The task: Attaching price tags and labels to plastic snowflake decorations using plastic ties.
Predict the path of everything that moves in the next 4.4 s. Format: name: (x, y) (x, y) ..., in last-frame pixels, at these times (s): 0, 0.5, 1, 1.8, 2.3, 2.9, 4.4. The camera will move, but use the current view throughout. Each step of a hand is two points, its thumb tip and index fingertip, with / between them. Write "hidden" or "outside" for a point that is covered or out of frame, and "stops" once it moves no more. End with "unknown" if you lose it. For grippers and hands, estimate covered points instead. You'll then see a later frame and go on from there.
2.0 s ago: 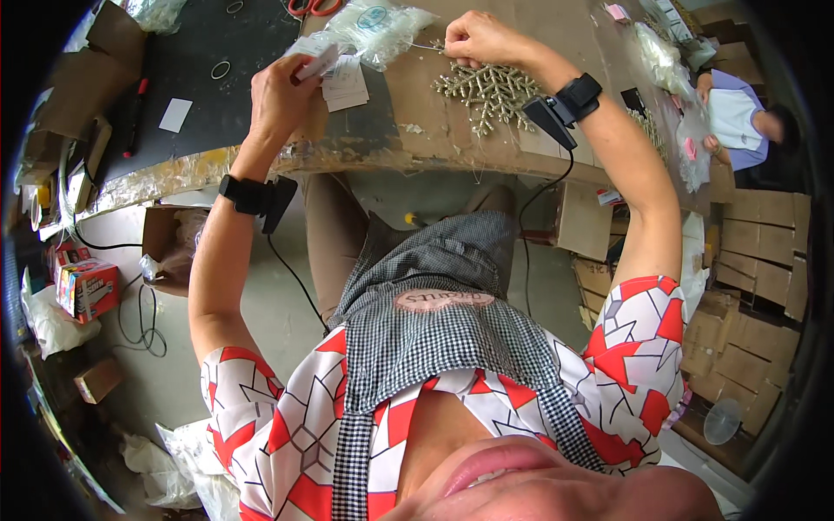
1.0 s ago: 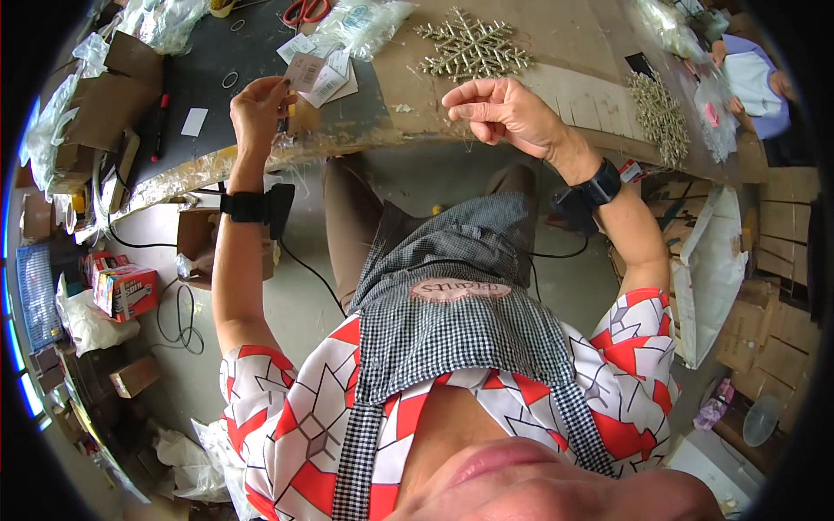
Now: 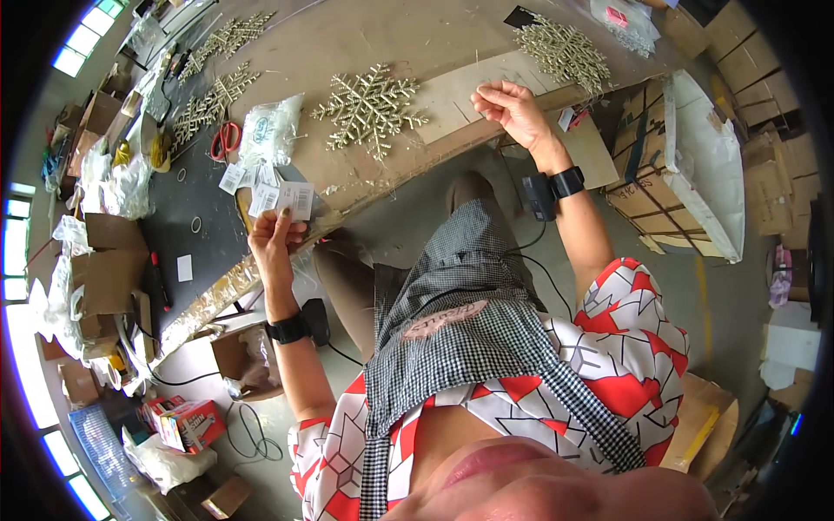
red and white barcode price tag: (296, 201) (300, 207) (282, 208) (289, 203) (288, 205) (286, 208) (257, 202)
thin clear plastic tie: (476, 87) (490, 91) (503, 95) (485, 62) (473, 98) (476, 96) (465, 104)
left hand: (286, 209)/(288, 216) (288, 213)/(288, 213) (273, 212)/(268, 208) (287, 211)/(288, 214) (286, 211)/(287, 211) (279, 208)/(285, 214) (266, 210)/(269, 215)
right hand: (486, 88)/(480, 89) (496, 104)/(493, 106) (508, 107)/(501, 108) (490, 69)/(494, 73) (483, 99)/(488, 104) (484, 99)/(489, 103) (473, 104)/(478, 106)

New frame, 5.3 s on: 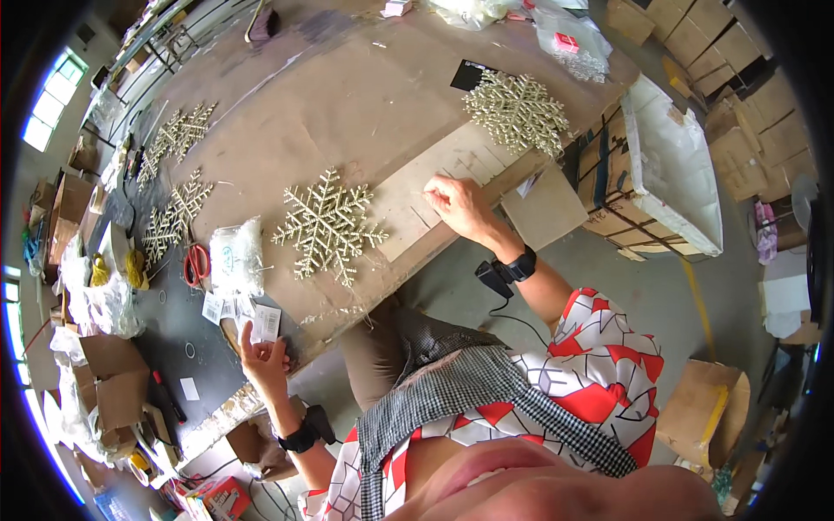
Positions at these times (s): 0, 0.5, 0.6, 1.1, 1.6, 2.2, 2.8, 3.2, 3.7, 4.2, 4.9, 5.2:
red and white barcode price tag: (266, 323) (269, 319) (268, 318) (269, 314) (265, 315) (262, 314) (260, 316) (260, 314) (252, 313) (253, 315) (257, 334) (288, 294)
thin clear plastic tie: (420, 193) (422, 207) (420, 209) (416, 210) hidden hidden hidden hidden hidden hidden hidden (419, 278)
left hand: (278, 341)/(250, 323) (285, 334)/(259, 319) (284, 334)/(260, 320) (278, 331)/(263, 324) (275, 328)/(251, 317) (275, 329)/(248, 316) (271, 330)/(249, 322) (268, 329)/(246, 317) (253, 321)/(247, 314) (251, 318)/(254, 322) (253, 336)/(259, 338) (296, 305)/(287, 286)
right hand: (428, 194)/(432, 194) (432, 210)/(438, 211) (429, 211)/(436, 212) (428, 210)/(437, 211) (461, 227)/(461, 222) (490, 205)/(489, 202) (524, 247)/(527, 247) (509, 260)/(514, 259) (504, 267)/(505, 269) (681, 193)/(673, 186) (536, 247)/(532, 249) (435, 278)/(435, 283)

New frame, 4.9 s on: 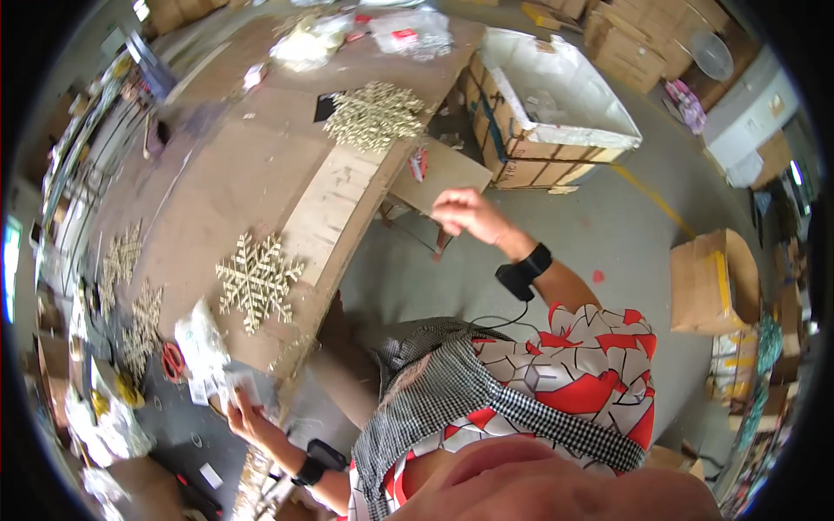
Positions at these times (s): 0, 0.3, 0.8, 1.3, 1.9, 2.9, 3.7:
red and white barcode price tag: (240, 389) (243, 336) (245, 321) (254, 326) (261, 330) (327, 338) (344, 345)
thin clear plastic tie: hidden (330, 276) (249, 326) (244, 333) (243, 334) (313, 325) (334, 327)
left hand: (236, 392)/(243, 393) (251, 342)/(241, 331) (259, 326)/(256, 319) (272, 327)/(268, 318) (274, 325)/(269, 333) (311, 328)/(311, 328) (328, 330)/(323, 327)
right hand: (436, 213)/(435, 217) (342, 271)/(345, 275) (259, 322)/(261, 318) (253, 323)/(255, 321) (249, 328)/(252, 327) (317, 321)/(320, 325) (341, 321)/(346, 325)

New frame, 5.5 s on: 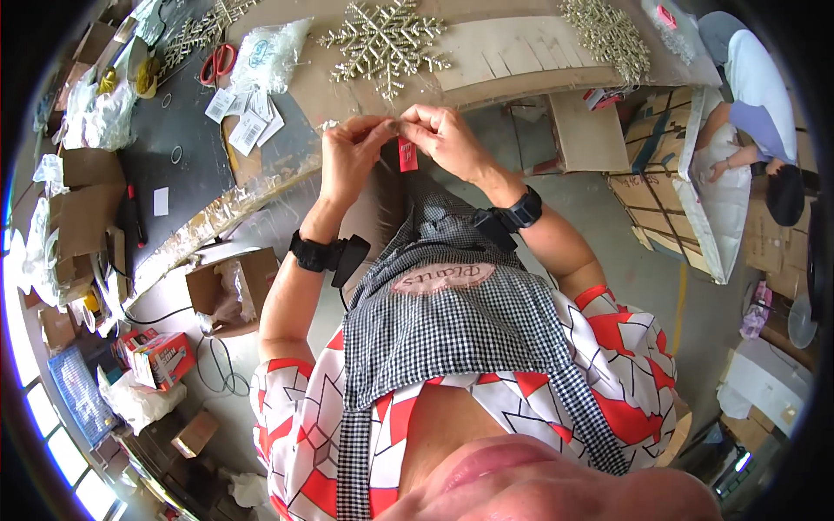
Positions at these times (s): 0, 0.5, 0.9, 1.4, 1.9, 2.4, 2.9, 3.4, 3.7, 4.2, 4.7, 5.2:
red and white barcode price tag: (408, 155) hidden hidden hidden hidden hidden hidden hidden (353, 160) stops
thin clear plastic tie: (396, 126) (406, 116) (409, 119) (417, 126) (419, 128) (422, 128) (413, 137) (422, 147) hidden hidden hidden hidden
thin clear plastic tie: hidden hidden hidden hidden hidden hidden hidden hidden hidden (310, 60) (325, 57) (254, 95)
left hand: (390, 125)/(392, 121) (383, 108)/(391, 112) (400, 119)/(407, 117) (410, 131)/(412, 111) (410, 137)/(414, 111) (413, 140)/(419, 113) (404, 140)/(409, 109) (417, 153)/(419, 118) (256, 129)/(241, 112) (258, 136)/(237, 125) (253, 136)/(235, 120) (239, 133)/(235, 122)
right hand: (403, 125)/(403, 131) (431, 107)/(418, 109) (425, 117)/(414, 116) (429, 127)/(421, 113) (432, 135)/(428, 119) (429, 139)/(427, 123) (425, 140)/(421, 132) (432, 148)/(429, 142) (384, 78)/(388, 77) (317, 60)/(323, 56) (341, 45)/(353, 41) (256, 89)/(262, 92)

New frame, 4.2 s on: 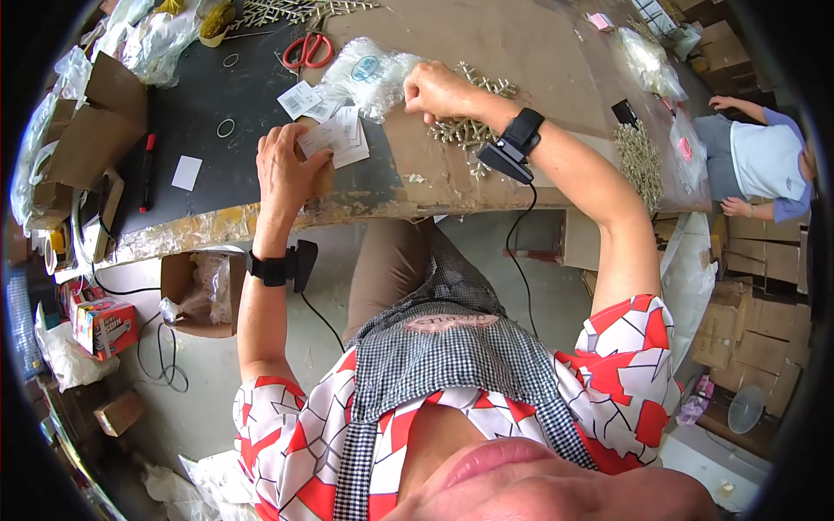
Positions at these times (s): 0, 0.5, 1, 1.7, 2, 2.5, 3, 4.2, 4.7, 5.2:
red and white barcode price tag: (321, 139) (317, 137) (329, 135) (284, 144) (361, 153) (465, 174) (482, 166) (497, 180) (489, 180) (485, 219)
thin clear plastic tie: (401, 100) (426, 109) (344, 112) (353, 100) (403, 109) (457, 155) (481, 153) (499, 165) (485, 167) (476, 205)
left hand: (324, 153)/(306, 131) (319, 151)/(307, 126) (309, 142)/(305, 128) (264, 146)/(266, 140) (331, 142)/(314, 112) (446, 164)/(403, 102) (460, 164)/(429, 96) (480, 173)/(455, 103) (478, 175)/(473, 125) (468, 202)/(470, 201)
right hand: (408, 104)/(415, 103) (445, 106)/(457, 107) (350, 107)/(352, 112) (358, 102)/(361, 109) (419, 111)/(424, 118) (472, 160)/(469, 150) (493, 163)/(494, 157) (512, 172)/(515, 173) (502, 174)/(501, 177) (490, 205)/(486, 211)

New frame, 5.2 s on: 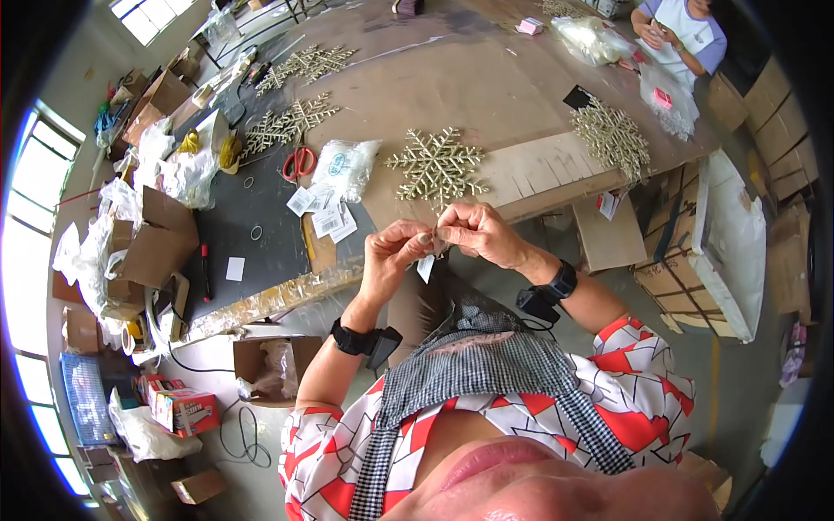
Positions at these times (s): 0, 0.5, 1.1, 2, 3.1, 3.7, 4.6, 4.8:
red and white barcode price tag: (439, 244) (428, 252) (444, 268) (473, 187) (464, 208) (470, 213) hidden hidden
thin clear plastic tie: (434, 236) (425, 248) (436, 262) hidden (446, 214) (465, 226) (471, 225) (471, 227)
left hand: (426, 236)/(431, 235) (425, 269)/(428, 261) (430, 273)/(434, 268) (447, 232)/(449, 225) (437, 210)/(441, 213) (450, 221)/(459, 216) (462, 227)/(468, 194) (464, 233)/(472, 197)
right hand: (443, 232)/(445, 238) (434, 254)/(430, 253) (451, 275)/(452, 281) (477, 212)/(479, 213) (469, 221)/(456, 212) (494, 218)/(480, 215) (480, 228)/(482, 219) (481, 229)/(480, 218)

